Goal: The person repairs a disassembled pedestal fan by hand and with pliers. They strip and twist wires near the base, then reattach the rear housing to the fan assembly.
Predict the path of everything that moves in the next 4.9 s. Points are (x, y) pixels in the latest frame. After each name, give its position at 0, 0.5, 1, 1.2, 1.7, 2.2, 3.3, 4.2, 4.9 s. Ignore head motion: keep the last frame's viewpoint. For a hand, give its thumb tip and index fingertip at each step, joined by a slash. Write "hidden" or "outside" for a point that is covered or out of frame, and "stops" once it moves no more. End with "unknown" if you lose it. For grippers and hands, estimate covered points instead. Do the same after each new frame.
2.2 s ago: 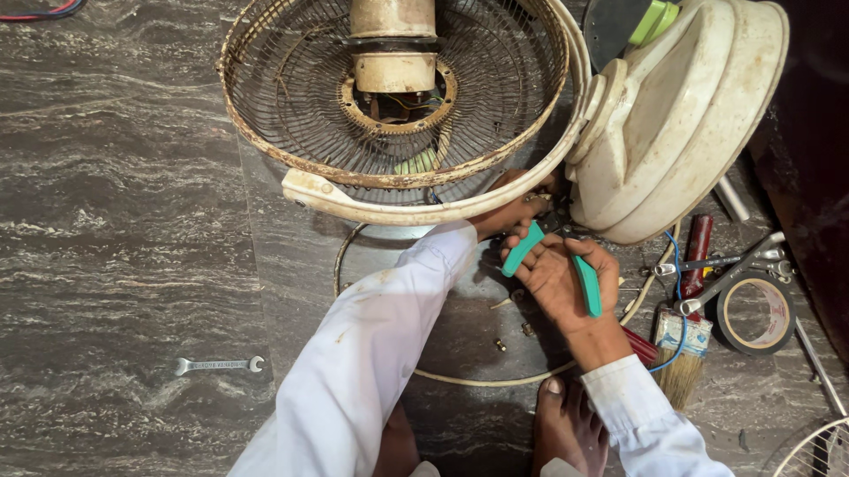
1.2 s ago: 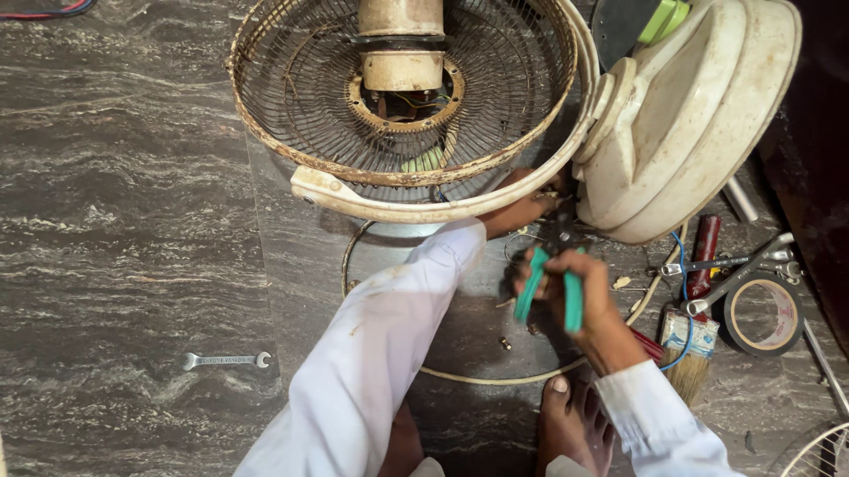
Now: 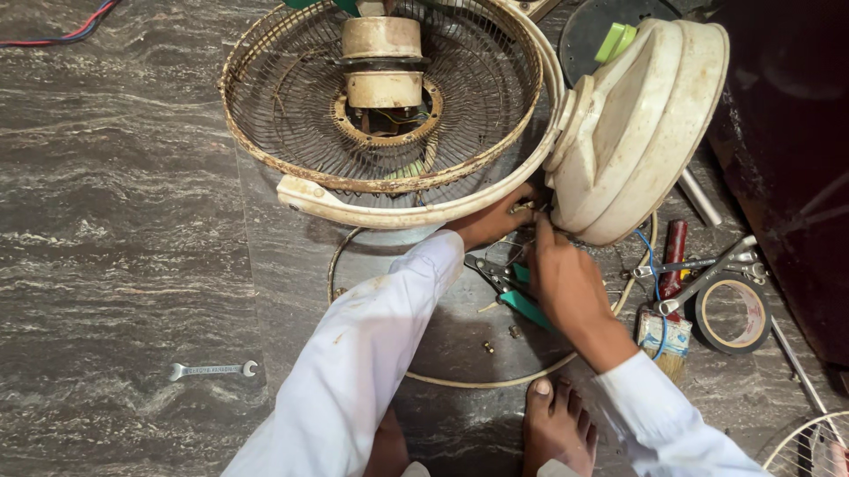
teal-handled wire stripper pliers: (512, 289) (512, 289) (512, 289) (512, 289) (508, 289) (554, 273) (537, 234) (521, 245) (547, 237)
left hand: (534, 215)/(537, 197) (542, 213)/(543, 203) (541, 205)/(539, 202) (542, 203)/(539, 203) (542, 215)/(541, 202) (545, 224)/(544, 200) (523, 223)/(539, 200) (526, 215)/(528, 191) (530, 235)/(535, 205)
right hand: (537, 251)/(546, 220) (532, 232)/(540, 216) (535, 224)/(533, 222) (534, 222)/(530, 221) (517, 317)/(525, 275) (558, 279)/(562, 265) (533, 261)/(552, 228) (527, 279)/(513, 192) (525, 257)/(531, 209)

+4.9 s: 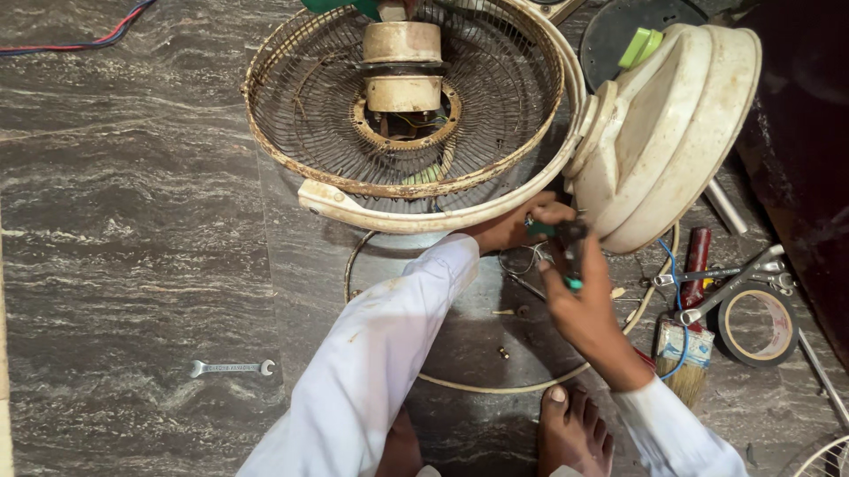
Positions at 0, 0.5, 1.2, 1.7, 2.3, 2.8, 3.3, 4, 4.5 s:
teal-handled wire stripper pliers: (565, 244) (555, 269) (554, 255) (550, 250) (559, 253) stops
left hand: (547, 239)/(552, 209) (555, 216)/(557, 202) (548, 208)/(553, 200) stops
right hand: (542, 263)/(549, 214) (552, 277)/(534, 256) (564, 252)/(536, 237) (558, 249)/(535, 233) (563, 245)/(534, 230) (565, 252)/(534, 233) (566, 250)/(533, 233) stops

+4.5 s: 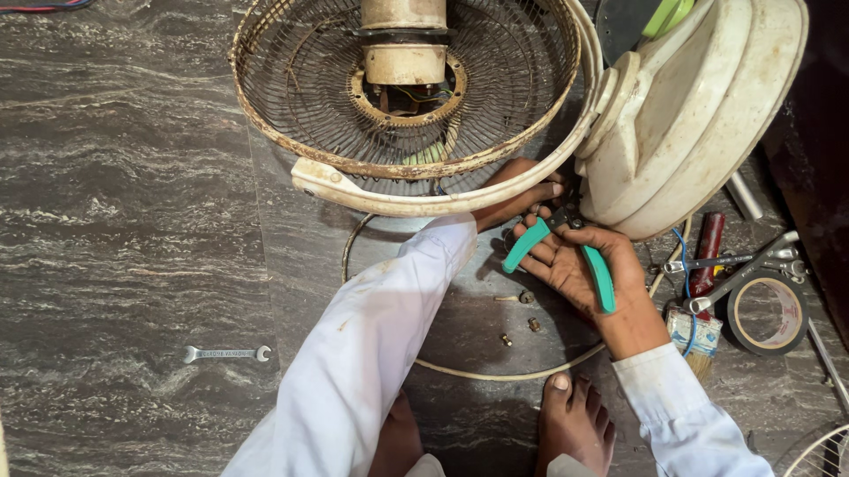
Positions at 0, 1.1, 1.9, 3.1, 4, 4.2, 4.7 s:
teal-handled wire stripper pliers: (564, 238) (560, 243) (545, 276) (541, 243) (551, 246) (554, 239) (557, 236)
right hand: (568, 229)/(537, 212) (561, 236)/(553, 224) (534, 272)/(523, 261) (535, 270)/(532, 207) (554, 248)/(533, 224) (554, 239)/(537, 217) (561, 232)/(543, 216)

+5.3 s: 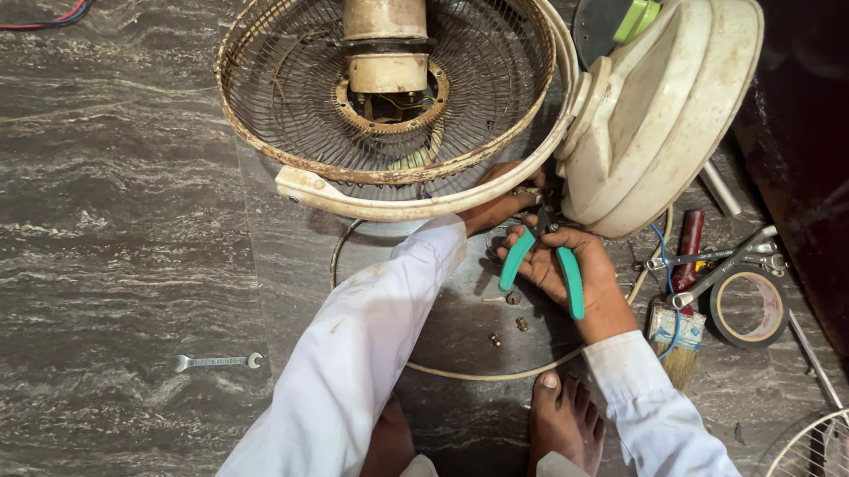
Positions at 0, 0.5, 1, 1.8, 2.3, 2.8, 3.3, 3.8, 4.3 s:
teal-handled wire stripper pliers: (545, 241) (552, 244) (553, 246) (532, 263) (551, 277) (571, 243) (535, 211) (536, 233) (513, 230)
left hand: (537, 200)/(537, 187) (541, 201)/(540, 191) (539, 206)/(538, 195) (544, 197)/(543, 184) (546, 202)/(544, 180) (545, 200)/(542, 182) (535, 199)/(546, 163) (526, 209)/(550, 181) (531, 216)/(544, 180)
right hand: (548, 234)/(533, 222) (559, 241)/(540, 228) (561, 250)/(545, 234) (530, 271)/(523, 251) (531, 267)/(533, 256) (545, 265)/(551, 218) (518, 203)/(529, 179) (521, 239)/(535, 187) (507, 250)/(516, 186)

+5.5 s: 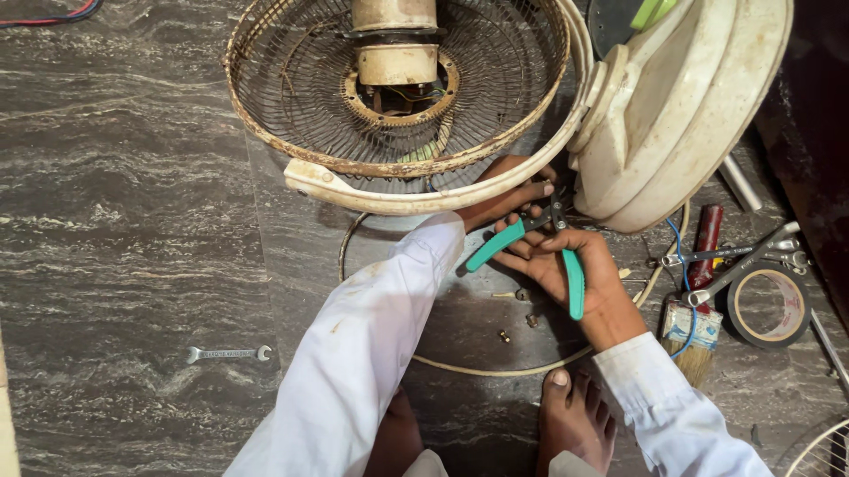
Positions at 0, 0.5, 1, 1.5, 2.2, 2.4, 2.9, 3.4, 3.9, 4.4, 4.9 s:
teal-handled wire stripper pliers: (544, 236) (554, 235) (562, 236) (564, 241) (561, 241) (561, 241) (545, 281) (569, 262) (559, 252) stops
left hand: (551, 191)/(552, 182) (551, 190)/(554, 182) (558, 183)/(566, 171) (558, 179)/(564, 173) (555, 178)/(562, 173) (558, 183)/(562, 179) (554, 176)/(553, 173) (563, 191)/(565, 175) (558, 191)/(563, 177) (563, 195)/(564, 183) (563, 191)/(558, 188)
right hand: (552, 242)/(532, 215) (563, 232)/(542, 210) (574, 230)/(555, 214) (570, 235)/(558, 221) (562, 237)/(557, 224) (562, 238)/(559, 226) (537, 271)/(534, 254) (554, 260)/(574, 248) (555, 236)/(566, 224) (560, 198)/(558, 198) (564, 196)/(560, 196)

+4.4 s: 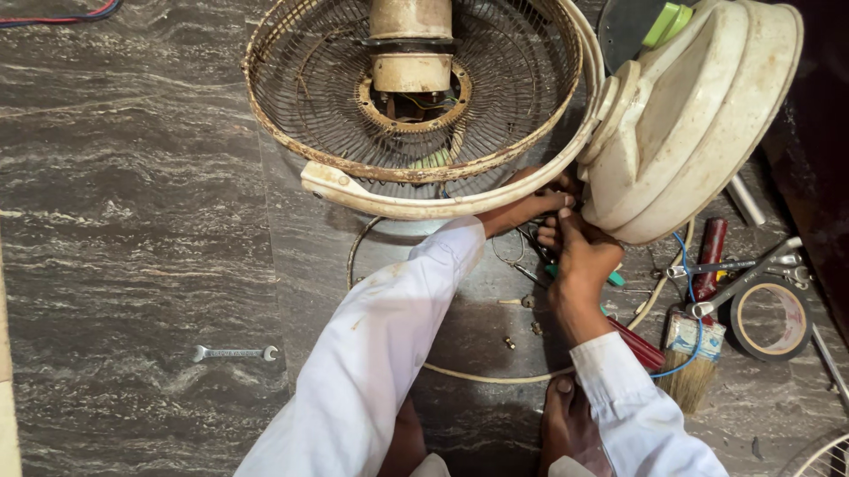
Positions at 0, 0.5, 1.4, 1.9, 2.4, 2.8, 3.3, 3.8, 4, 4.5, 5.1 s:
teal-handled wire stripper pliers: (562, 265) (562, 265) (562, 265) (562, 265) (562, 265) (562, 265) (578, 252) (586, 269) (586, 274) (573, 259) (564, 255)
thin fan wires: (570, 205) (569, 204) (567, 215) (572, 205) (586, 180) (578, 197) (571, 205) (566, 204) (566, 207) stops
left hand: (568, 206)/(569, 194) (567, 201)/(563, 199) (558, 212)/(555, 195) (570, 204)/(566, 191) (586, 175)/(586, 166) (576, 192)/(578, 186) (571, 199)/(573, 184) (563, 203)/(563, 196) (564, 206)/(560, 189) (562, 209)/(566, 192) (561, 209)/(566, 195)
right hand: (564, 209)/(562, 209) (568, 207)/(564, 206) (564, 216)/(563, 214) (570, 210)/(569, 209) (593, 191)/(593, 188) (583, 207)/(577, 203) (550, 278)/(587, 226) (587, 299)/(581, 285) (575, 306)/(572, 283) (553, 317)/(549, 257) (539, 274)/(543, 246)

